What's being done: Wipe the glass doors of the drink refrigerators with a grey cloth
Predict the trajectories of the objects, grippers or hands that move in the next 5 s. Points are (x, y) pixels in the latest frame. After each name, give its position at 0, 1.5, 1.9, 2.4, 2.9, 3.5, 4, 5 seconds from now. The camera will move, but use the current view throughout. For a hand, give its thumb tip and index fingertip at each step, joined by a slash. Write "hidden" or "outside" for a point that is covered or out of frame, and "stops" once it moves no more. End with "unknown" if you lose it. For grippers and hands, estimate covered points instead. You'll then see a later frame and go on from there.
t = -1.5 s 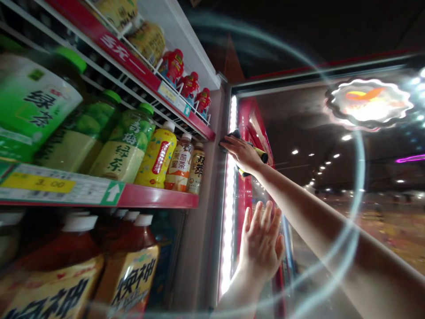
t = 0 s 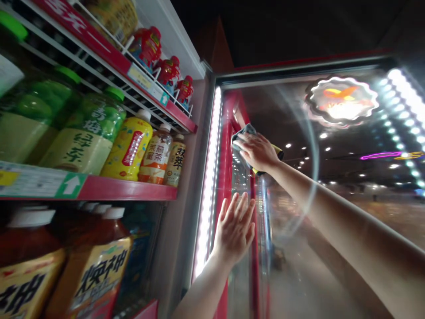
grey cloth with yellow backing: (254, 144) (339, 155) (382, 155) (399, 160) outside outside outside outside
left hand: (250, 224)/(255, 201) (291, 202)/(304, 179) (310, 205)/(323, 181) (350, 215)/(369, 192) (360, 217)/(380, 193) (361, 223)/(378, 199) (366, 225)/(381, 199) (352, 232)/(374, 209)
right hand: (241, 153)/(233, 146) (324, 159)/(313, 146) (356, 153)/(356, 136) (377, 158)/(375, 140) outside/(420, 155) outside outside (422, 194)/(404, 174)

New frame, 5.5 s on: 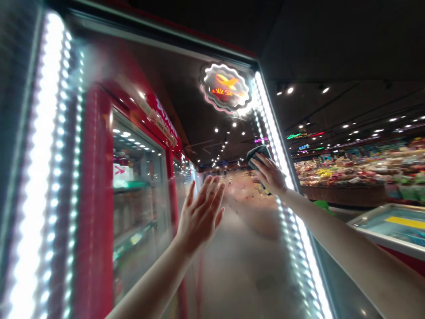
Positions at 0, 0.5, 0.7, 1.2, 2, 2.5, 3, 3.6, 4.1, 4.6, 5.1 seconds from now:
grey cloth with yellow backing: (260, 162) (255, 159) (240, 158) (222, 161) (211, 155) (182, 160) (149, 174) (152, 186) (115, 192) (81, 210) (169, 212)
left hand: (221, 208)/(228, 184) (208, 216)/(213, 192) (208, 217)/(212, 191) (197, 223)/(200, 195) (165, 238)/(166, 207) (136, 254)/(136, 219) (168, 190)/(157, 164) (167, 191)/(165, 170) (140, 197)/(135, 175) (112, 212)/(100, 188) (184, 220)/(190, 198)
right hand: (257, 170)/(248, 160) (249, 167)/(241, 156) (232, 165)/(227, 151) (216, 172)/(208, 158) (205, 164)/(198, 149) (170, 172)/(161, 156) (185, 158)/(172, 137) (197, 193)/(183, 183) (197, 194)/(185, 182) (197, 193)/(186, 183) (206, 186)/(200, 169)

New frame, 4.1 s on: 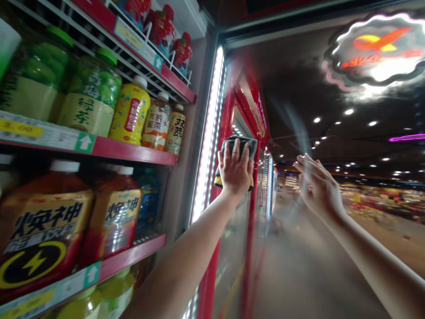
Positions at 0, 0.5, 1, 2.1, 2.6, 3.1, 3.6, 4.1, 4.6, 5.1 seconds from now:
grey cloth with yellow backing: (238, 157) (222, 163) (267, 184) (200, 158) (201, 161) (193, 219) (224, 200) (223, 198) (235, 196) (237, 196)
left hand: (251, 165)/(250, 148) (233, 170)/(231, 152) (280, 196)/(289, 179) (211, 166)/(214, 150) (210, 170)/(214, 154) (203, 231)/(206, 211) (237, 211)/(232, 191) (235, 203)/(227, 181) (245, 207)/(251, 187) (249, 208)/(256, 189)
right hand: (300, 177)/(290, 162) (298, 176)/(289, 164) (312, 173)/(309, 153) (302, 178)/(293, 169) (306, 177)/(294, 172) (306, 176)/(295, 172) (306, 177)/(295, 173) (303, 177)/(294, 172) (306, 176)/(293, 170) (306, 175)/(292, 168)

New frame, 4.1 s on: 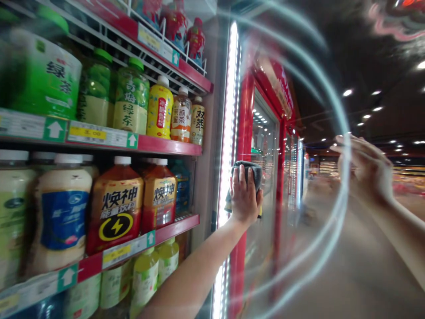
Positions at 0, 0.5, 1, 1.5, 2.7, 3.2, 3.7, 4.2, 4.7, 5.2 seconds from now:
grey cloth with yellow backing: (246, 182) (258, 180) (260, 180) (265, 163) (339, 133) (363, 136) (388, 163) outside outside outside
left hand: (258, 186)/(250, 165) (269, 190)/(275, 170) (273, 191)/(280, 172) (280, 174)/(287, 154) (358, 141)/(366, 112) (383, 148)/(398, 116) (414, 195)/outside outside outside outside
right hand: (339, 156)/(327, 151) (343, 154)/(326, 149) (343, 154)/(325, 147) (347, 150)/(325, 144) outside outside outside outside outside outside

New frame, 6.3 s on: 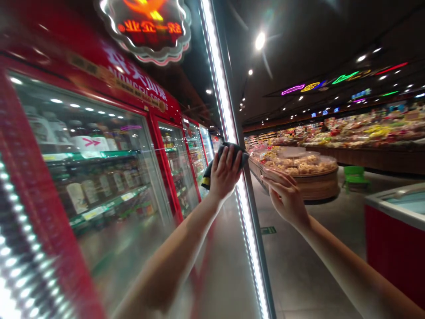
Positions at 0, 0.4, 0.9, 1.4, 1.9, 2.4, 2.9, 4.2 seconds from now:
grey cloth with yellow backing: (225, 162) (223, 194) (209, 189) (195, 193) (161, 204) (132, 217) (108, 233) (23, 265)
left hand: (241, 169)/(241, 152) (230, 204)/(239, 197) (219, 201)/(228, 186) (207, 204)/(211, 187) (179, 212)/(175, 195) (153, 219)/(141, 203) (130, 231)/(112, 218) (56, 260)/(22, 249)
right hand: (271, 188)/(258, 177) (267, 193)/(253, 183) (253, 197)/(237, 190) (243, 203)/(224, 197) (226, 211)/(208, 204) (210, 222)/(192, 213) (199, 230)/(180, 222) (146, 259)/(112, 260)

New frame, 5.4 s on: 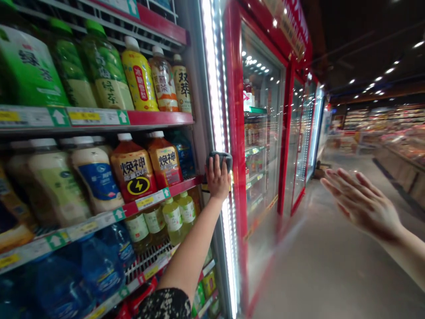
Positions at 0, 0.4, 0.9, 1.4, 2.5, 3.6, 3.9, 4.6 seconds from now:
grey cloth with yellow backing: (219, 167) (223, 202) (235, 201) (255, 206) (266, 205) (297, 195) (349, 215) (378, 225)
left hand: (228, 173)/(225, 159) (231, 207)/(229, 195) (242, 204)/(237, 192) (265, 216)/(268, 203) (274, 212)/(278, 197) (306, 205)/(311, 188) (357, 228)/(385, 219) (388, 239)/outside
right hand: (332, 194)/(325, 181) (334, 195)/(320, 186) (333, 198)/(325, 185) (334, 195)/(322, 182) (357, 198)/(337, 181) outside outside outside

